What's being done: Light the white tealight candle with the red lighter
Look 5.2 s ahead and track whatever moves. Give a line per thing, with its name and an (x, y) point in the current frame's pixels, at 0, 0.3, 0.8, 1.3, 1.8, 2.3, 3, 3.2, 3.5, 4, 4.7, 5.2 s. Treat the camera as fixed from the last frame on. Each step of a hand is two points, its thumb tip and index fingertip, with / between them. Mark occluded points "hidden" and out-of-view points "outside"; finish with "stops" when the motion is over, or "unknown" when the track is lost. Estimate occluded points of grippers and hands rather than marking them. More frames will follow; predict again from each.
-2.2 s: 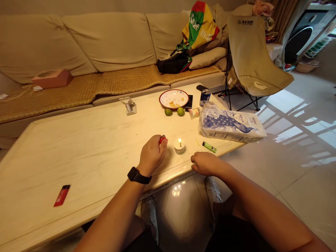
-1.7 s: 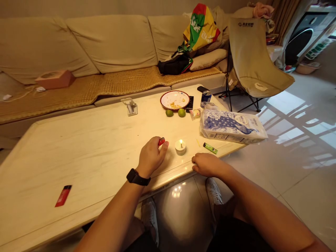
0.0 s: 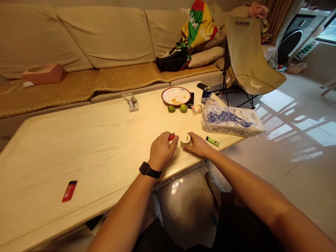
red lighter: (171, 137) (173, 138) (175, 136) (178, 135) (179, 135) (179, 135) (175, 135) (176, 133) (178, 137) (180, 135) (177, 134) (167, 133)
left hand: (177, 137)/(172, 141) (179, 138)/(174, 141) (180, 138)/(175, 139) (181, 136)/(178, 138) (182, 136)/(179, 138) (182, 135)/(179, 138) (179, 136)/(176, 136) (180, 135)/(176, 136) (182, 137)/(177, 139) (182, 136)/(179, 138) (181, 135)/(177, 136) (171, 134)/(169, 135)
right hand: (184, 147)/(185, 136) (183, 145)/(184, 133) (181, 146)/(183, 131) (192, 151)/(191, 144) (191, 155)/(190, 147) (191, 157)/(189, 149) (189, 158)/(187, 154) (189, 159)/(188, 155) (189, 159)/(188, 155) (189, 160)/(188, 156) stops

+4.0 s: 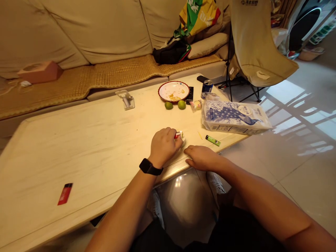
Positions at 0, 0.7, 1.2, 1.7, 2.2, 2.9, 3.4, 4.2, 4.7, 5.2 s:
red lighter: (177, 135) (173, 134) (162, 133) (163, 134) (173, 136) (176, 135) (158, 131) (160, 133) (167, 136) (171, 135)
left hand: (179, 136)/(176, 138) (177, 135)/(173, 136) (167, 134)/(165, 136) (168, 135)/(165, 137) (176, 137)/(173, 138) (179, 136)/(176, 139) (161, 132)/(161, 133) (165, 134)/(164, 136) (172, 136)/(168, 139) (176, 136)/(172, 139)
right hand: (187, 161)/(187, 157) (187, 162)/(187, 157) (187, 162)/(187, 159) (187, 164)/(188, 161) (187, 165)/(188, 161) (188, 166)/(189, 162) (188, 165)/(188, 161) (187, 165)/(188, 161) (190, 159)/(192, 155) (194, 156)/(195, 152)

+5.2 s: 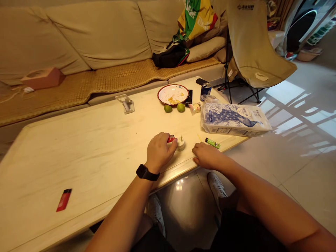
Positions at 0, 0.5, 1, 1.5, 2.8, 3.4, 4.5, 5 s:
red lighter: (171, 139) (174, 139) (175, 139) (176, 138) (188, 152) (201, 142) (190, 139) (188, 138)
left hand: (175, 140)/(171, 142) (177, 140)/(174, 142) (178, 140)/(176, 141) (179, 140)/(176, 141) (189, 160)/(186, 145) (152, 144)/(159, 144) unknown
right hand: (194, 159)/(195, 155) (194, 160)/(195, 156) (194, 160)/(195, 156) (194, 160)/(195, 155) (186, 158)/(186, 158) (202, 142)/(200, 146) (186, 141)/(190, 134) (185, 140)/(189, 132)

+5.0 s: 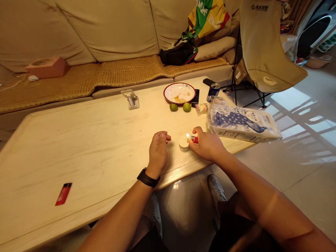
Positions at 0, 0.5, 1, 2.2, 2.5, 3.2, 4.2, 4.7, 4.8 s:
red lighter: (194, 139) (206, 137) (208, 143) (195, 141) (193, 141) (205, 138) (207, 143) (201, 143) (198, 142)
right hand: (191, 141)/(195, 133) (202, 138)/(206, 138) (204, 145)/(209, 144) (192, 143)/(195, 138) (190, 142)/(193, 135) (202, 140)/(205, 135) (205, 146)/(208, 138) (196, 144)/(201, 138) (194, 143)/(199, 136)

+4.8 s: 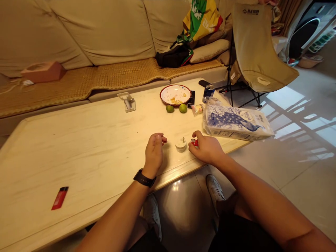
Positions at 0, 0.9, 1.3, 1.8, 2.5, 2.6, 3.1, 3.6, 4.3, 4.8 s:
red lighter: (194, 142) (190, 139) (205, 139) (207, 141) (205, 142) (204, 142) (191, 141) (188, 140) (190, 140) (197, 139)
right hand: (190, 143)/(195, 137) (187, 140)/(191, 132) (202, 141)/(204, 134) (204, 143)/(207, 135) (202, 145)/(205, 137) (199, 145)/(204, 137) (187, 143)/(192, 135) (185, 141)/(189, 133) (186, 141)/(191, 132) (194, 142)/(197, 133)

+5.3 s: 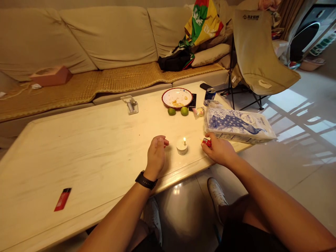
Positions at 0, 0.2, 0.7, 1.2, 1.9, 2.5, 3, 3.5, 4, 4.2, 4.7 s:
red lighter: (207, 142) (208, 144) (206, 144) (196, 144) (192, 142) (208, 140) (209, 143) (209, 144) (208, 147) (205, 143) (197, 144)
left hand: (161, 138)/(165, 138) (161, 138)/(165, 138) (160, 139)/(165, 138) (162, 139)/(166, 138) (160, 139)/(165, 138) (160, 138)/(166, 138) (161, 138)/(166, 138) (161, 138)/(165, 137) (157, 134)/(161, 135) (156, 133)/(161, 134) (158, 138)/(164, 137)
right hand: (203, 144)/(207, 137) (204, 145)/(208, 138) (203, 146)/(208, 148) (191, 146)/(197, 141) (188, 144)/(192, 137) (205, 141)/(208, 136) (207, 146)/(210, 138) (207, 147)/(210, 139) (205, 151)/(209, 143) (203, 147)/(206, 140) (192, 145)/(198, 140)

